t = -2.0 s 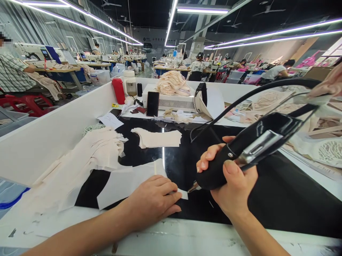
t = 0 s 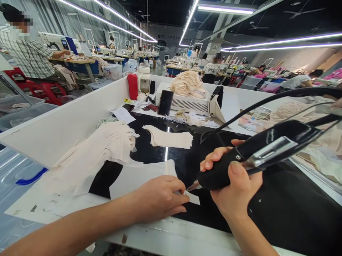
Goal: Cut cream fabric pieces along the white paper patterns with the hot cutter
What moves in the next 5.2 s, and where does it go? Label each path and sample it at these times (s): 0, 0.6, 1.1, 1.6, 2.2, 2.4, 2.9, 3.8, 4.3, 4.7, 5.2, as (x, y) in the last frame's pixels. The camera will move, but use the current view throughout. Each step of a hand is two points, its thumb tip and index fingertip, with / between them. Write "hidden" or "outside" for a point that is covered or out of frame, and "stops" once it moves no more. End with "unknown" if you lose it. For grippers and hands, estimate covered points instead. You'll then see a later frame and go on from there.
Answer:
black hot cutter: (259, 153) (269, 160) (271, 164) (280, 168) (276, 166) (275, 158) (261, 147) (237, 144) (236, 144) (235, 149) (233, 151)
cream fabric piece: (149, 178) (148, 177) (147, 177) (149, 177) (151, 178) (153, 186) (158, 199) (157, 198) (158, 200) (160, 201) (159, 203)
left hand: (187, 211)/(186, 203) (186, 210)/(186, 203) (186, 207)/(183, 202) (186, 207)/(182, 203) (182, 192)/(182, 191) (171, 176)/(172, 179) (173, 180)/(174, 182) (178, 196)/(180, 179) (180, 194)/(182, 180) (179, 197)/(186, 179) (177, 198)/(190, 176)
right hand: (227, 158)/(234, 144) (235, 162)/(244, 148) (239, 168)/(243, 151) (242, 170)/(247, 154) (242, 169)/(248, 154) (243, 158)/(252, 147) (236, 146)/(243, 145) (215, 143)/(222, 143) (213, 147)/(219, 146) (211, 152)/(217, 146) (208, 155)/(217, 145)

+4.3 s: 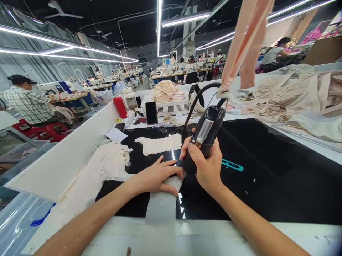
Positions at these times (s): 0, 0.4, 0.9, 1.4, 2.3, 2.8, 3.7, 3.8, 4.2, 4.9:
black hot cutter: (204, 137) (204, 141) (202, 143) (207, 141) (226, 153) (224, 154) (195, 130) (196, 130) (199, 132) (208, 135)
cream fabric piece: (162, 208) (164, 208) (164, 211) (155, 212) (159, 200) (160, 202) (160, 206) (160, 206) (160, 203) (159, 201)
left hand: (181, 196)/(181, 182) (181, 200)/(185, 180) (180, 201)/(188, 176) (165, 194)/(170, 197) (166, 179)/(175, 178) (167, 181)/(175, 178) (168, 182)/(177, 180) (168, 182)/(177, 180) (167, 183)/(176, 182) (172, 187)/(179, 187)
right hand: (187, 144)/(194, 141) (185, 149)/(192, 142) (183, 152)/(191, 141) (187, 149)/(195, 140) (201, 167)/(207, 149) (203, 166)/(207, 147) (178, 137)/(188, 128) (178, 137)/(187, 128) (181, 139)/(191, 131) (188, 141)/(197, 131)

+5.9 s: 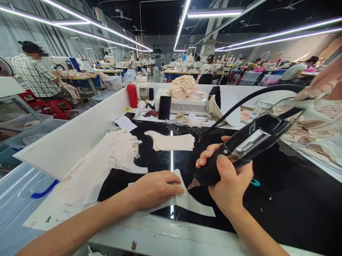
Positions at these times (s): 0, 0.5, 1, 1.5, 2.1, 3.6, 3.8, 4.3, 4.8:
black hot cutter: (243, 149) (277, 157) (304, 179) (280, 164) (256, 158) (300, 139) stops
cream fabric piece: (161, 198) (163, 195) (157, 191) (157, 190) (156, 189) (173, 188) (181, 173) (174, 141) (171, 145)
left hand: (176, 192)/(183, 194) (180, 191)/(187, 191) (183, 204)/(190, 205) (184, 206)/(190, 205) (185, 206)/(192, 204) (185, 156)/(186, 157) (176, 134)/(179, 132) (159, 133)/(164, 130) (149, 139)/(154, 136)
right hand: (214, 152)/(224, 141) (237, 160)/(246, 146) (249, 179)/(257, 162) (236, 165)/(243, 150) (220, 160)/(230, 147) unknown

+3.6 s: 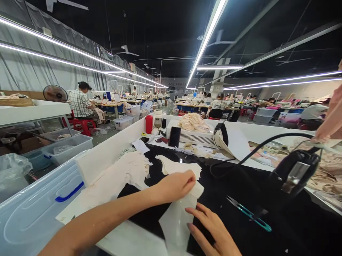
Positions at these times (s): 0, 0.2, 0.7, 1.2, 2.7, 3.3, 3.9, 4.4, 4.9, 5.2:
cream fabric piece: (179, 213) (188, 199) (183, 168) stops
cream fabric piece: (122, 176) (122, 176) (122, 176) (122, 176) (139, 190) (161, 215) (176, 242) (178, 219) (177, 207) (169, 200)
left hand: (192, 184)/(193, 185) (185, 161)/(188, 160) (170, 158)/(174, 156) (160, 162)/(164, 160) (154, 170)/(149, 180) (177, 191)/(166, 201) (190, 227)/(179, 237) (161, 204)/(157, 210) (163, 195)/(170, 198) (184, 221)/(188, 221)

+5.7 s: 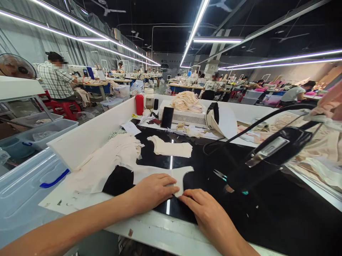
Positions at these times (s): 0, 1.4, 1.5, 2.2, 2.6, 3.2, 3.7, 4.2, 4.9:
black hot cutter: (268, 156) (250, 169) (249, 171) (241, 170) (237, 170) (237, 171) (235, 170) stops
left hand: (173, 197)/(179, 191) (181, 210)/(176, 210) (183, 209)/(178, 210) (185, 207)/(182, 208) (186, 205)/(183, 206) (184, 200)/(183, 203) (181, 209)/(184, 205) stops
right hand: (196, 201)/(178, 198) (219, 171)/(231, 157) (217, 174)/(228, 159) (213, 175)/(225, 159) (209, 175)/(222, 159) stops

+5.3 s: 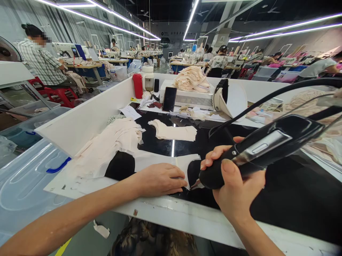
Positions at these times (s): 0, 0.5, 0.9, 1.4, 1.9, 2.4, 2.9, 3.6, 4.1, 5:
black hot cutter: (262, 151) (261, 147) (254, 148) (255, 148) (249, 149) (279, 148) (251, 130) (245, 130) (246, 131) (251, 134)
cream fabric piece: (166, 165) (165, 165) (166, 165) (166, 165) (166, 165) (162, 175) (160, 176) stops
left hand: (184, 191)/(186, 186) (183, 189)/(186, 186) (185, 190)/(188, 187) (185, 190)/(188, 187) (184, 190)/(188, 184) (181, 206)/(186, 198) (191, 181)/(196, 176) (189, 178)/(193, 171) stops
right hand: (219, 156)/(235, 140) (221, 152)/(238, 138) (218, 152)/(236, 138) (217, 151)/(235, 137) (214, 151)/(232, 138) (233, 151)/(250, 138) (227, 131)/(238, 133) (220, 131)/(232, 133) (223, 131)/(234, 132) (224, 135)/(237, 135)

